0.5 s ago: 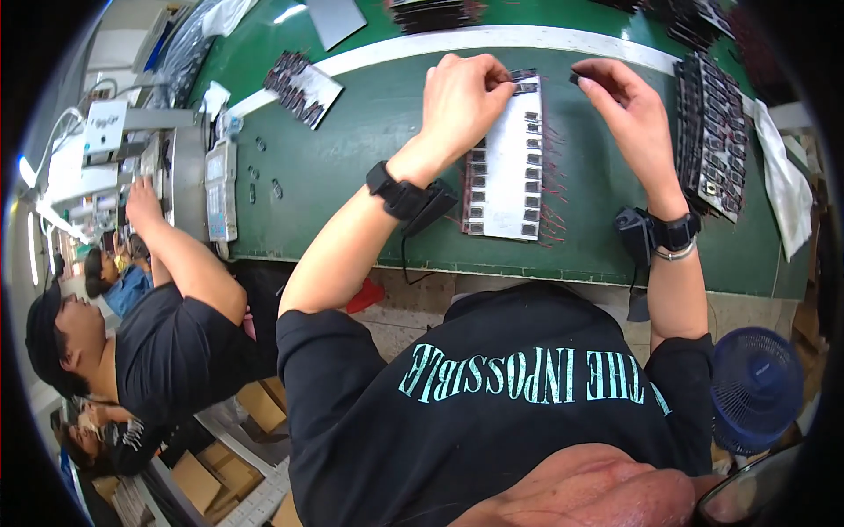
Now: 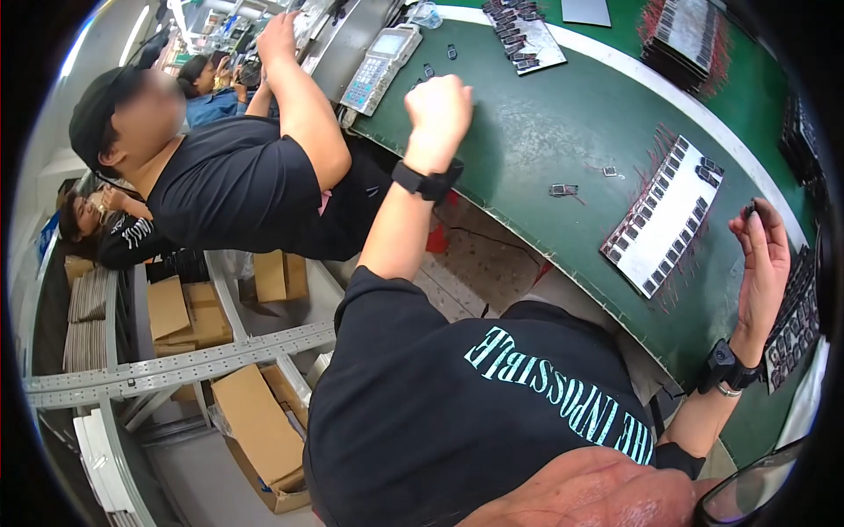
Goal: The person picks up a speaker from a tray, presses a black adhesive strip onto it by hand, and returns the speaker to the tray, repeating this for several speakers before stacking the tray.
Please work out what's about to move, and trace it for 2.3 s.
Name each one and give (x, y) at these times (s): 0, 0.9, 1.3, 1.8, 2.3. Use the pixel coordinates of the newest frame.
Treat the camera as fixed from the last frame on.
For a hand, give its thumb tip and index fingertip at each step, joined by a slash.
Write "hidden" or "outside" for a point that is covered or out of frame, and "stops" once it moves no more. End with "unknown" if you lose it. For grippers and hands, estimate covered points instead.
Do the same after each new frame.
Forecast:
small black speaker: (748, 209) (707, 209) (702, 204) (703, 215) (691, 216)
left hand: (478, 90)/(460, 98) (695, 214)/(710, 198) (691, 211)/(706, 193) (692, 219)/(707, 202) (683, 206)/(687, 198)
right hand: (757, 223)/(753, 201) (723, 220)/(716, 208) (714, 219)/(716, 206) (710, 227)/(711, 216) (699, 228)/(704, 203)

